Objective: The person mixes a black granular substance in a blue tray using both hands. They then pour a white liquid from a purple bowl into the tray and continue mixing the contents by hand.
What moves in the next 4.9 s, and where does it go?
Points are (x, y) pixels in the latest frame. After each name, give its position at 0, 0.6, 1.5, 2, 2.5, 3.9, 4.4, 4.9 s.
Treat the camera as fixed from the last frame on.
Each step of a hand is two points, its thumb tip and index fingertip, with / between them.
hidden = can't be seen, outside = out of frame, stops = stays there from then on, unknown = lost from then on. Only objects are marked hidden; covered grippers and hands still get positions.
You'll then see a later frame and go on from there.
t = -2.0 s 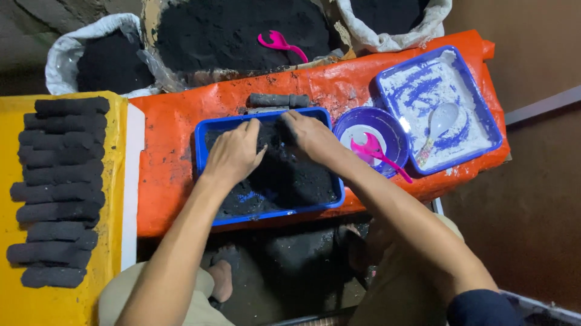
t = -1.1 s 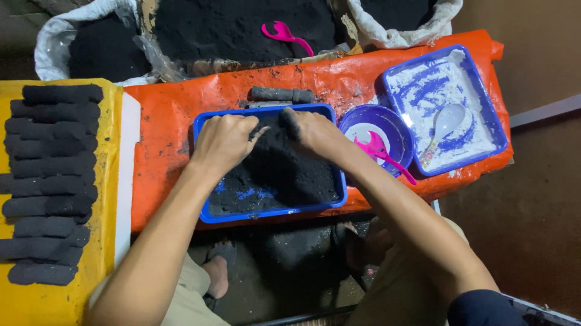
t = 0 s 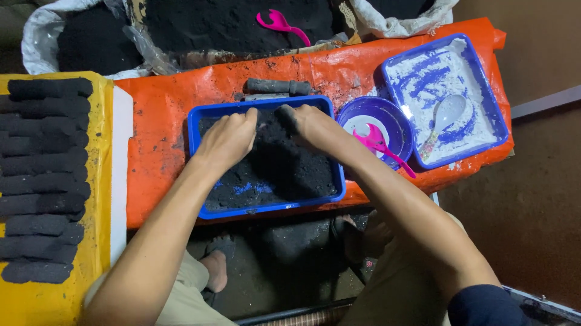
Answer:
left hand: (251, 129)/(249, 127) (269, 126)/(254, 132) (278, 116)/(248, 137) (266, 128)/(267, 113) (254, 134)/(259, 131) (268, 148)/(264, 147) (266, 159)/(261, 145) (269, 157)/(250, 121)
right hand: (297, 135)/(288, 119) (291, 128)/(283, 109) (296, 130)/(291, 125) (301, 145)/(299, 133) (287, 148)/(290, 146) (286, 157)/(283, 143) (287, 149)/(286, 136) (265, 186)/(264, 125)

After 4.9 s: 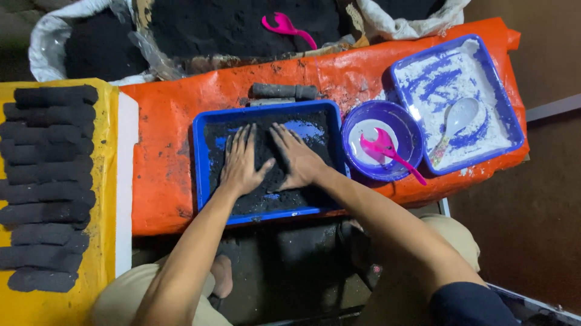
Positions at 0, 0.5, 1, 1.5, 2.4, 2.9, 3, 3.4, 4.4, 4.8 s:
left hand: (274, 163)/(255, 127) (272, 157)/(266, 158) (272, 138)/(268, 138) (261, 122)/(250, 128) (265, 126)/(254, 131) (248, 134)/(256, 121) (252, 134)/(252, 133) (259, 137)/(257, 122) (273, 181)/(232, 157) (283, 171)/(260, 135)
right hand: (271, 193)/(270, 130) (279, 169)/(272, 160) (292, 152)/(282, 136) (294, 138)/(290, 117) (292, 129)/(295, 116) (306, 127)/(303, 118) (302, 125)/(304, 121) (299, 121)/(295, 104) (290, 178)/(318, 124) (276, 186)/(271, 125)

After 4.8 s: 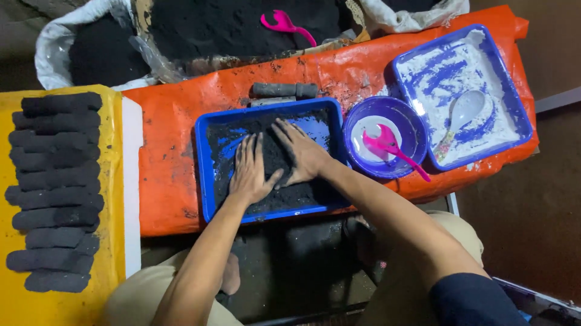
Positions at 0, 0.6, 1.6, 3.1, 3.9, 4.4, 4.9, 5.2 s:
left hand: (284, 170)/(261, 135) (275, 163)/(267, 144) (253, 129)/(251, 109) (265, 124)/(249, 139) (254, 133)/(252, 122) (263, 206)/(245, 145) (265, 181)/(268, 134) (260, 176)/(269, 147)
right hand: (278, 186)/(271, 125) (286, 160)/(273, 142) (300, 135)/(295, 115) (290, 123)/(300, 122) (300, 130)/(304, 130) (315, 181)/(295, 137) (284, 185)/(267, 140) (286, 164)/(273, 153)

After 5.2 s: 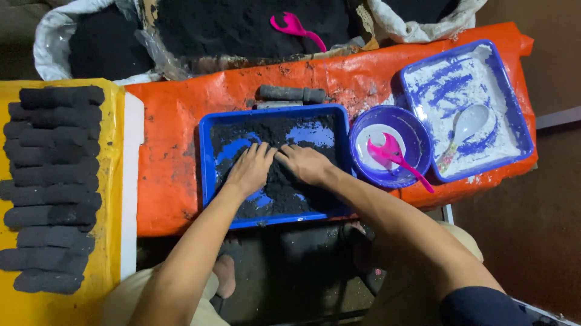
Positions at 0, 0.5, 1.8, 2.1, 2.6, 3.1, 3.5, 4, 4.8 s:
left hand: (263, 180)/(273, 151) (245, 147)/(255, 129) (276, 133)/(254, 142) (258, 144)/(257, 134) (267, 139)/(258, 138) (266, 138)/(256, 139) (282, 144)/(269, 119) (254, 136)/(245, 110) (276, 133)/(270, 130)
right hand: (289, 169)/(277, 157) (305, 155)/(289, 125) (300, 143)/(306, 130) (308, 146)/(296, 120) (310, 131)/(312, 125) (314, 137)/(307, 121) (301, 127)/(312, 128) (318, 120)/(311, 110) (308, 147)/(303, 122)

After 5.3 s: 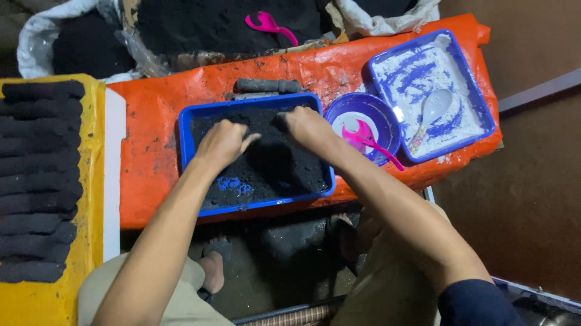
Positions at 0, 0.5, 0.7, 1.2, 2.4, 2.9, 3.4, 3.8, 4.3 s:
left hand: (254, 140)/(243, 140) (254, 161)/(235, 130) (267, 183)/(244, 133) (244, 153)/(248, 138) (235, 131)/(242, 109) (248, 122)/(242, 130) (246, 134)/(242, 125) (232, 129)/(238, 106) (245, 188)/(233, 126)
right hand: (287, 127)/(289, 129) (294, 168)/(297, 123) (284, 183)/(276, 125) (266, 143)/(264, 136) (285, 137)/(271, 106) (274, 127)/(280, 124) (289, 139)/(275, 123) (274, 131)/(279, 122) (283, 183)/(284, 120)

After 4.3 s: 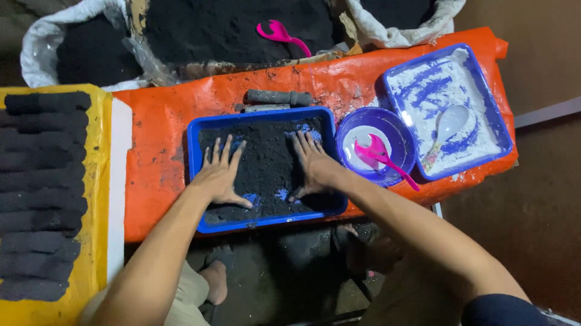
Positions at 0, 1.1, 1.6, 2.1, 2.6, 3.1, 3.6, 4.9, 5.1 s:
black granular mixture: (267, 168) (268, 172) (268, 189) (265, 181) (265, 175) stops
left hand: (254, 209)/(242, 144) (251, 161)/(253, 149) (251, 150)/(236, 163) (237, 154)/(244, 134) (251, 132)/(250, 127) (244, 139)/(251, 131) (253, 142)/(247, 125) (265, 192)/(219, 171) (266, 181)/(230, 155)
right hand: (293, 204)/(294, 137) (283, 158)/(275, 133) (289, 146)/(288, 130) (293, 144)/(286, 123) (280, 144)/(285, 133) (286, 146)/(286, 135) (278, 151)/(281, 131) (295, 210)/(311, 154) (291, 199)/(294, 150)

